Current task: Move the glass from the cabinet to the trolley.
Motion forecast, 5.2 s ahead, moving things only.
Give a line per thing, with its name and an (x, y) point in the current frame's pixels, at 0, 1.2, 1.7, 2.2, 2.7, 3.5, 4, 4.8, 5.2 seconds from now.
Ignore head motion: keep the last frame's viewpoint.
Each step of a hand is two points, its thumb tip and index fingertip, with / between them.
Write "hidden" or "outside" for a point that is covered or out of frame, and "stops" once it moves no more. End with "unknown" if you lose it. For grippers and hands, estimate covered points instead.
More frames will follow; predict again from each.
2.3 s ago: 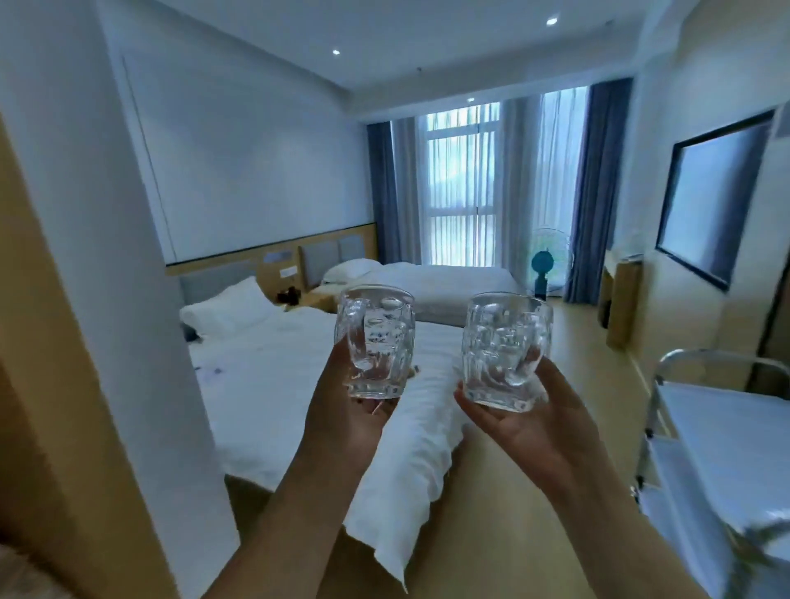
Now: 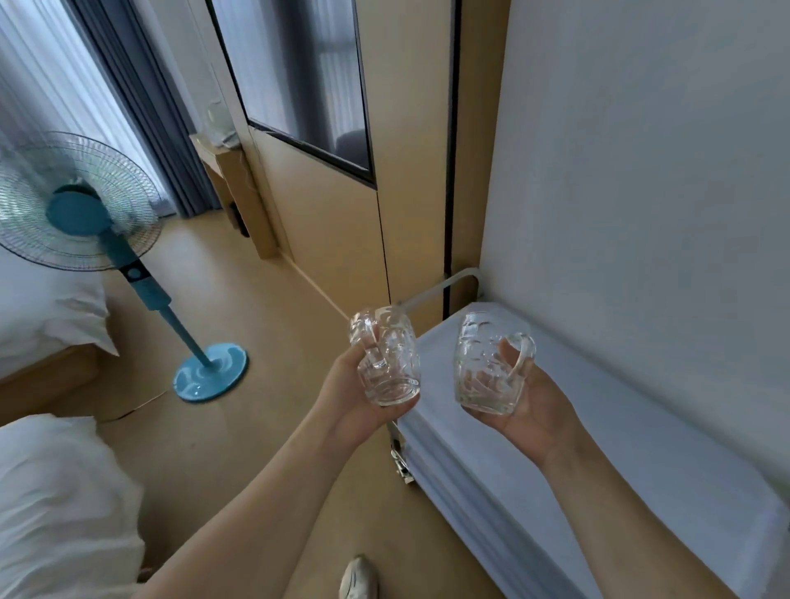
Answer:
dimpled glass mug: (386, 356) (486, 300) (496, 298) (496, 298) (496, 298) hidden hidden hidden hidden
dimpled glass mug: (491, 364) (535, 331) (531, 322) (529, 323) hidden hidden hidden hidden hidden
left hand: (389, 339)/(410, 348) (498, 319)/(476, 294) (507, 316)/(484, 291) (482, 312)/(489, 278) (522, 301)/(545, 261) unknown
right hand: (498, 352)/(479, 347) (511, 344)/(544, 326) (513, 341)/(542, 313) (526, 344)/(558, 329) (529, 336)/(582, 332) unknown

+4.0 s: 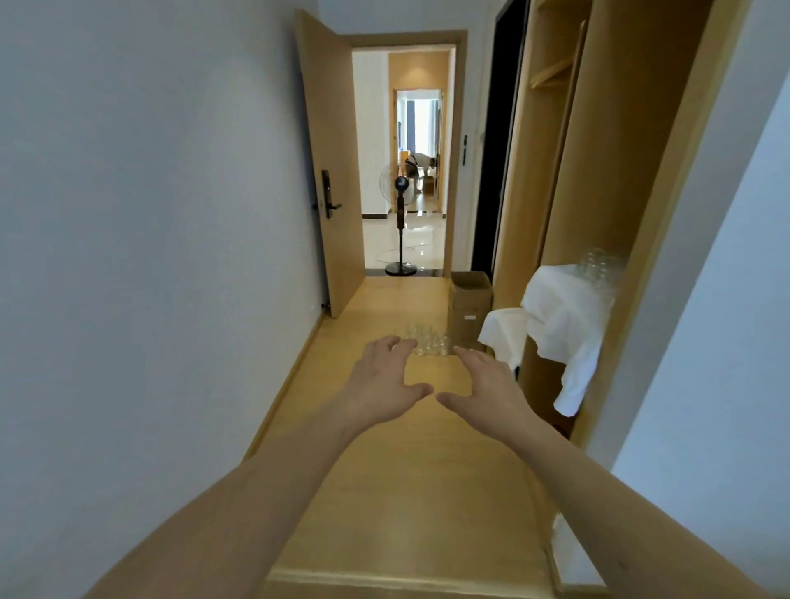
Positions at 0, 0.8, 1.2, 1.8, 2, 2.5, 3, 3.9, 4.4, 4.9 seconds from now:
dimpled glass mug: hidden hidden hidden hidden hidden (753, 296) (753, 296) (748, 295) (715, 202) (598, 188)
tall clear glass: hidden hidden hidden hidden hidden (641, 244) (641, 244) (651, 239) (665, 182) (598, 172)
left hand: (432, 383)/(412, 337) (460, 285)/(459, 264) (512, 263)/(513, 248) (566, 249)/(571, 236) (581, 243)/(591, 232) (614, 233)/(631, 226) (670, 239)/(689, 233) (645, 251)/(656, 253) (677, 190)/(686, 176) (596, 178)/(619, 185)
right hand: (434, 389)/(453, 344) (463, 295)/(484, 282) (511, 268)/(530, 258) (560, 249)/(581, 249) (579, 248)/(601, 242) (617, 244)/(649, 243) (693, 260)/(732, 261) (717, 299)/(756, 295) (703, 194)/(740, 191) (589, 183)/(598, 180)

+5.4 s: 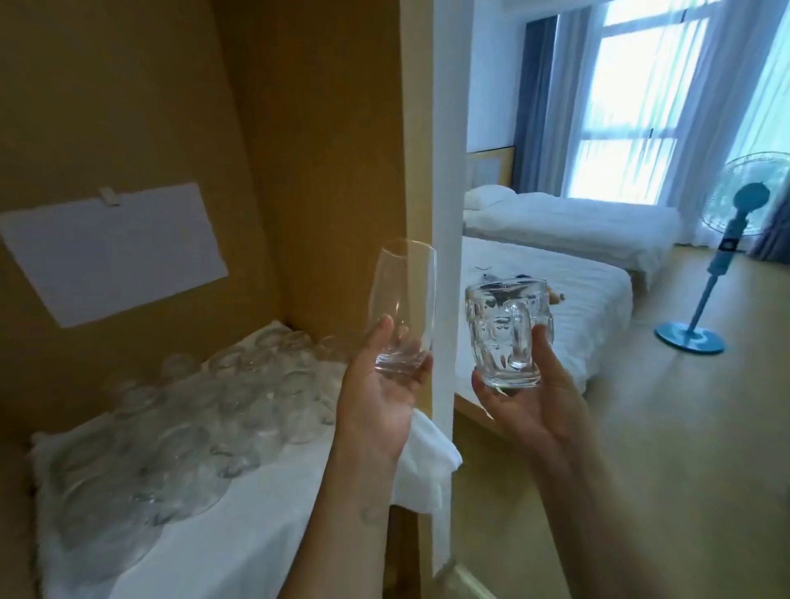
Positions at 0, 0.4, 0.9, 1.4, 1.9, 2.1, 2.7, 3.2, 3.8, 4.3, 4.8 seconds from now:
dimpled glass mug: (509, 331) (730, 364) outside outside outside outside outside outside outside outside outside
tall clear glass: (401, 306) (637, 339) (732, 360) (744, 307) outside outside outside outside outside outside outside
left hand: (399, 320)/(399, 321) (663, 345)/(620, 354) (767, 366)/(711, 378) (769, 313)/(745, 327) outside/(789, 319) outside outside outside outside outside outside
right hand: (526, 326)/(493, 329) (754, 363)/(708, 364) outside outside outside outside outside outside outside outside outside

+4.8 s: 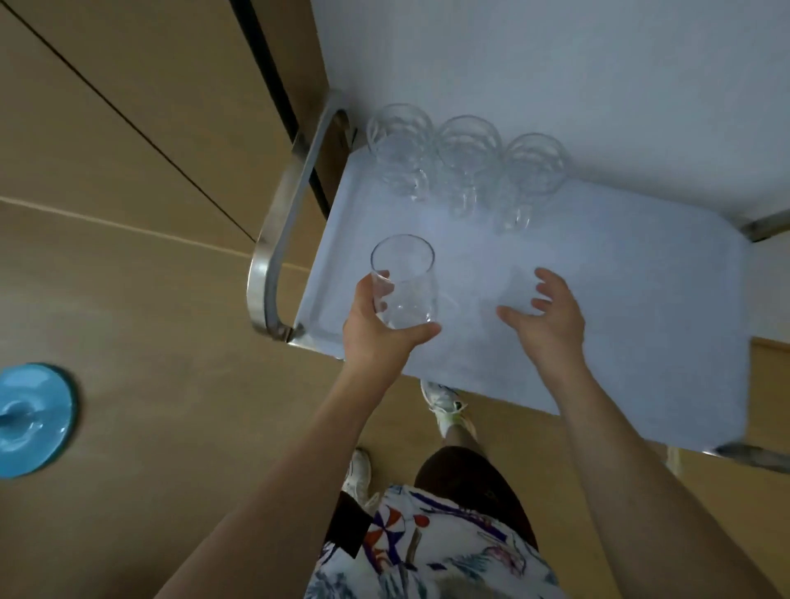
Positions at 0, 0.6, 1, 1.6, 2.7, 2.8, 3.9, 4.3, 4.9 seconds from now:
tall clear glass: (404, 283) (339, 416) (380, 406) (425, 355) (454, 248) (455, 247) (455, 269) hidden hidden
left hand: (440, 324)/(390, 276) (372, 445)/(338, 403) (401, 423)/(375, 392) (438, 365)/(416, 330) (465, 256)/(434, 245) (465, 254)/(435, 243) (459, 299)/(450, 279) (444, 413)/(440, 389) outside
right hand: (496, 306)/(534, 269) (401, 449)/(420, 410) (433, 398)/(448, 376) (451, 367)/(464, 351) (453, 367)/(465, 351) (453, 367)/(465, 351) (453, 368)/(464, 351) (452, 439)/(467, 410) outside

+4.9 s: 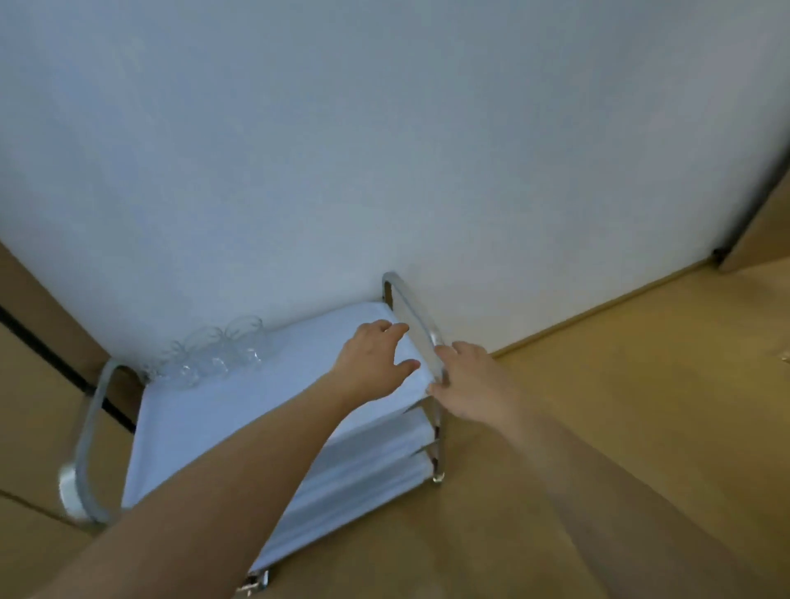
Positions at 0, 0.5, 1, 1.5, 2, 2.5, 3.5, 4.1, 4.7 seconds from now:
left hand: (417, 357)/(402, 321) (652, 246)/(641, 204) outside outside outside outside unknown
right hand: (430, 382)/(437, 353) (644, 266)/(666, 232) outside outside outside outside unknown

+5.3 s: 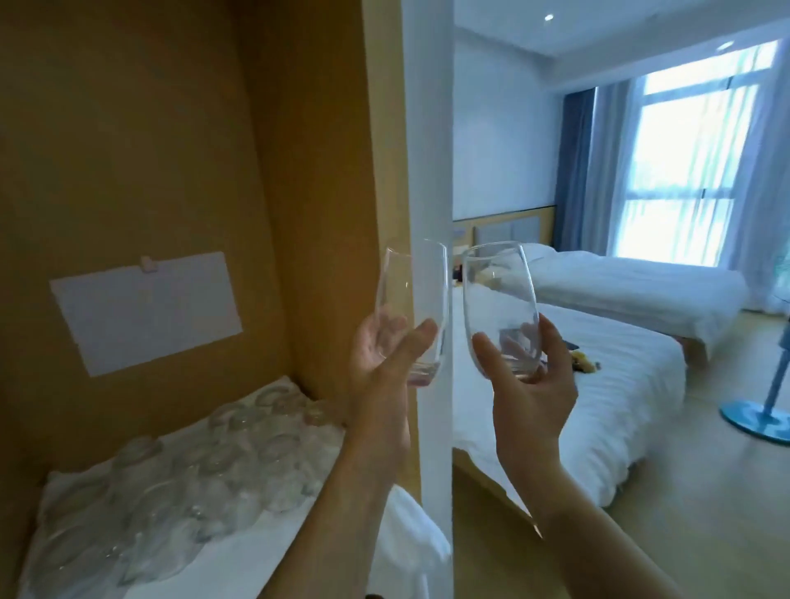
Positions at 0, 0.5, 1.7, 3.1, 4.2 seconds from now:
tall clear glass: (411, 312) (741, 330) outside outside outside
tall clear glass: (501, 310) outside outside outside outside
left hand: (429, 319)/(392, 296) (787, 315)/(749, 337) outside outside outside
right hand: (482, 338)/(535, 310) outside outside outside outside

